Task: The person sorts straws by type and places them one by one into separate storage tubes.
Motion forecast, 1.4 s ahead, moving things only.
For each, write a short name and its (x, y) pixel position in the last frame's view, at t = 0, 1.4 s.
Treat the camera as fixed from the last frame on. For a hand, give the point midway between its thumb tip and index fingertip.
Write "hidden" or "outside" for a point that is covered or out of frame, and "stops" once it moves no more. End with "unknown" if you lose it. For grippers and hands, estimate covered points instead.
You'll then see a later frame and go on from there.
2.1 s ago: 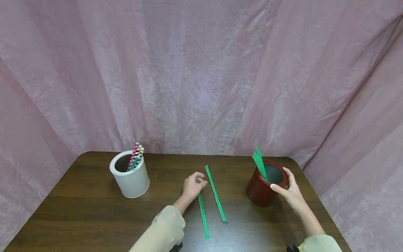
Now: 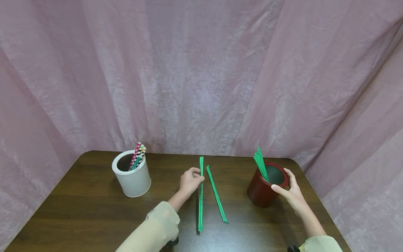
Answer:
green wrapped straw: (201, 194) (229, 160)
left hand: (200, 174) (221, 141)

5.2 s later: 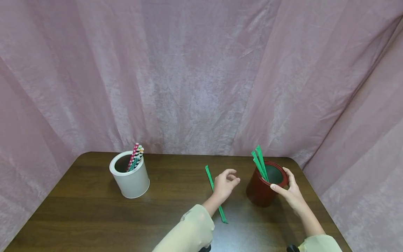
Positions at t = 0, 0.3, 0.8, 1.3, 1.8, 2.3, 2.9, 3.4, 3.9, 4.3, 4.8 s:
green wrapped straw: (213, 188) (213, 188) (213, 188) (213, 188) (214, 196) (210, 196) (208, 196) (208, 190) (211, 181) (214, 174) (223, 165)
left hand: (236, 175) (229, 178) (223, 185) (219, 190) (216, 191) (211, 191) (207, 192) (207, 187) (210, 180) (213, 176) (223, 165)

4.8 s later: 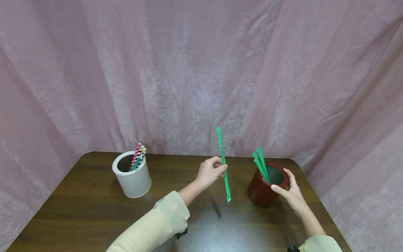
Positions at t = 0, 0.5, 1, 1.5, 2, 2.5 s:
green wrapped straw: (224, 165) (236, 155) (243, 153) (250, 159) (254, 164) (258, 169)
left hand: (224, 165) (235, 157) (242, 155) (247, 160) (251, 164) (255, 167)

